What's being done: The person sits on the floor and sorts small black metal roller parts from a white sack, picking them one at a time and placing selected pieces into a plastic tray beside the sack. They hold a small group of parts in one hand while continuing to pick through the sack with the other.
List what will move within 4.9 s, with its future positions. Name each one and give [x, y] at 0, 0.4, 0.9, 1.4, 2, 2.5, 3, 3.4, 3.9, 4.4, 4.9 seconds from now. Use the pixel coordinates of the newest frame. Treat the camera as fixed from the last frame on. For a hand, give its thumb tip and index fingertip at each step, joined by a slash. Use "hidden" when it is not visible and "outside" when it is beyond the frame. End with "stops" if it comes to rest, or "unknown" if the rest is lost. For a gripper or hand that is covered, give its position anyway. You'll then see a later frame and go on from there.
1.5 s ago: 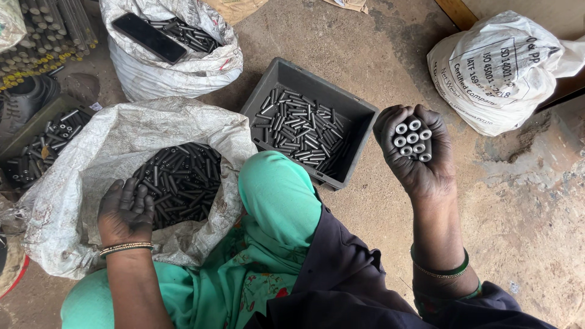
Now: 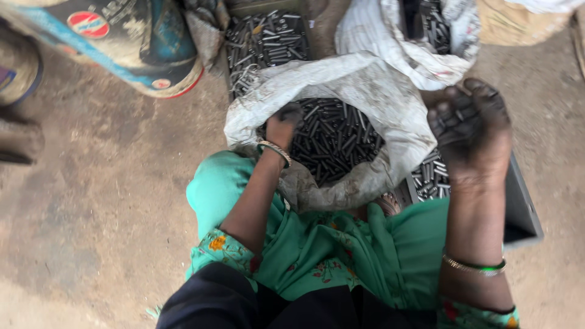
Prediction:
left hand: [300, 110]/[300, 106] [331, 156]/[320, 134] [336, 123]/[335, 103] [342, 115]/[340, 97] [350, 109]/[347, 93] [363, 116]/[360, 103] [371, 117]/[366, 107] [362, 126]/[355, 119] [354, 119]/[346, 114] [339, 152]/[344, 144] [331, 156]/[324, 127]
right hand: [478, 94]/[472, 89] [474, 93]/[470, 92] [493, 116]/[483, 117] [483, 125]/[471, 125] [490, 125]/[476, 126] [484, 133]/[470, 130] [504, 138]/[486, 136] [499, 141]/[483, 136] [521, 151]/[505, 146] [504, 139]/[490, 138] [496, 135]/[483, 132]

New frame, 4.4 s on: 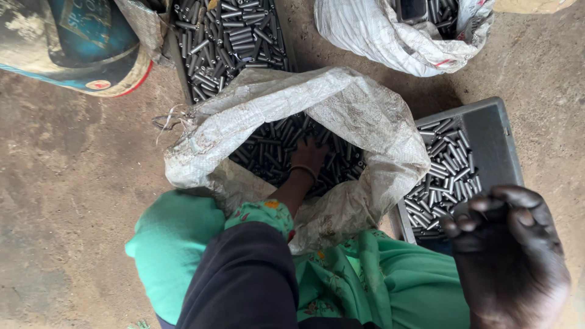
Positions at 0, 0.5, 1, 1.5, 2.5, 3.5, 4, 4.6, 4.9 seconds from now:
bunch of small metal rollers: hidden hidden hidden hidden [285, 156] [315, 158] [327, 165] [320, 152] [315, 169]
left hand: [321, 157]/[327, 146] [311, 165]/[302, 129] [321, 172]/[311, 147] [313, 152]/[311, 144] [297, 147]/[298, 141] [330, 170]/[311, 132] [336, 191]/[314, 136] [342, 138]/[317, 117] [301, 119]/[309, 116]
right hand: [527, 221]/[507, 212] [519, 223]/[499, 211] [518, 224]/[495, 212] [518, 229]/[502, 216] [338, 175]/[339, 157] [322, 160]/[307, 159] [340, 141]/[338, 139] [331, 144]/[301, 141] [314, 156]/[308, 145]

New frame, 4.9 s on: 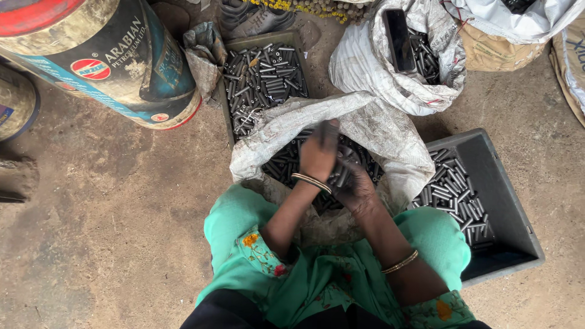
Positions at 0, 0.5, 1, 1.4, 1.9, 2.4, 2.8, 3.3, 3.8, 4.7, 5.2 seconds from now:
bunch of small metal rollers: [342, 170] [364, 169] [401, 191] outside outside outside outside outside outside outside outside
left hand: [333, 126]/[335, 131] [307, 132]/[349, 126] [335, 135]/[366, 129] [318, 139]/[325, 137] [292, 139]/[293, 139] [288, 140]/[289, 142] [287, 140]/[286, 140] [290, 144]/[286, 140] [292, 146]/[287, 140] [294, 150]/[286, 141] [286, 147]/[280, 140]
right hand: [341, 158]/[335, 153] [339, 165]/[379, 142] [375, 179]/[427, 173] [504, 307]/[545, 322] outside outside outside outside outside outside outside

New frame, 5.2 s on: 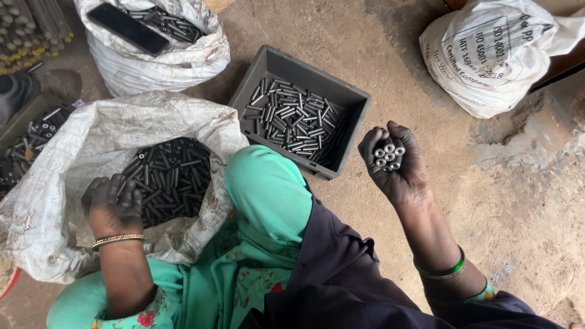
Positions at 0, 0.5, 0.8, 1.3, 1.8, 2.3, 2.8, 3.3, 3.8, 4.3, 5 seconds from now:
bunch of small metal rollers: [388, 157] [386, 155] [355, 135] hidden hidden hidden hidden hidden hidden hidden hidden
left hand: [105, 181]/[99, 180] [108, 183]/[101, 183] [116, 179]/[106, 179] [114, 161]/[101, 162] [172, 156]/[147, 166] [185, 155]/[151, 151] [173, 152]/[147, 144] [163, 159]/[145, 152] [175, 163]/[156, 150] [166, 159]/[155, 148] [175, 163]/[148, 152]
right hand: [393, 124]/[396, 135] [389, 124]/[386, 135] [361, 111]/[359, 116] [273, 38]/[268, 36] [171, 68]/[168, 65] [204, 64]/[197, 67] [219, 71]/[210, 75] [216, 80]/[210, 85] [216, 80]/[208, 83] [218, 79]/[209, 81] [198, 87]/[191, 87]

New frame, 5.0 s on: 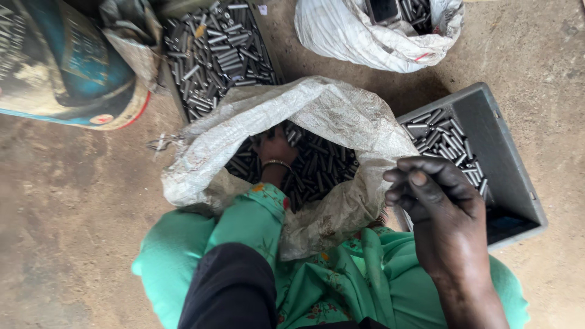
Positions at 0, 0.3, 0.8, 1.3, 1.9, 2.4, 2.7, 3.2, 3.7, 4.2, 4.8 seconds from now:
bunch of small metal rollers: [288, 136] [289, 144] [307, 190] [310, 201] [318, 195] [318, 189] [320, 185] [316, 176] [312, 182] [314, 165] [324, 171]
left hand: [296, 148]/[281, 119] [304, 144]/[300, 136] [317, 199]/[322, 180] [321, 185]/[328, 172] [337, 200]/[340, 179] [329, 192]/[335, 174] [335, 190]/[339, 169] [332, 175]/[333, 159] [327, 183]/[330, 165] [327, 152]/[326, 147] [349, 168]/[310, 143]
right hand: [419, 176]/[408, 163] [391, 166]/[382, 157] [317, 175]/[306, 147] [295, 204]/[289, 172] [320, 236]/[300, 155] [325, 235]/[315, 148] [321, 217]/[308, 157] [310, 206]/[303, 149] [313, 208]/[297, 155] [330, 160]/[313, 147] [336, 148]/[316, 142]

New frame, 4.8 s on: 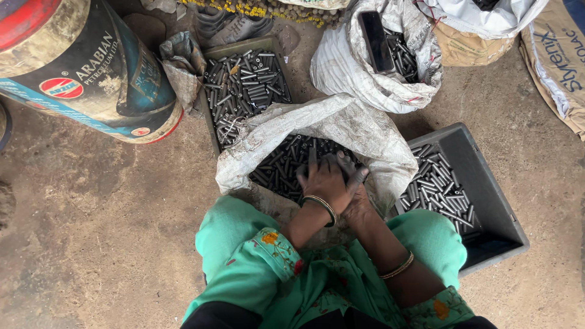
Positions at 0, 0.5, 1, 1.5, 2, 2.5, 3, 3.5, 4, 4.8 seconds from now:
bunch of small metal rollers: [340, 175] [334, 178] [332, 177] [342, 178] [358, 159] [359, 163] [360, 167] [361, 174] [370, 165] [370, 169]
left hand: [364, 168]/[328, 153] [324, 136]/[321, 148] [312, 135]/[308, 130] [344, 153]/[336, 146] [312, 134]/[337, 136] [346, 142]/[338, 133] [361, 142]/[341, 125] [366, 157]/[374, 140] [369, 154]/[363, 131] [306, 133]/[346, 125]
right hand: [351, 157]/[333, 154] [334, 166]/[328, 161] [337, 164]/[330, 161] [349, 157]/[336, 156] [347, 166]/[367, 132] [339, 177]/[363, 143] [366, 159]/[364, 142] [360, 168]/[359, 150] [361, 164]/[370, 139] [339, 168]/[384, 147]

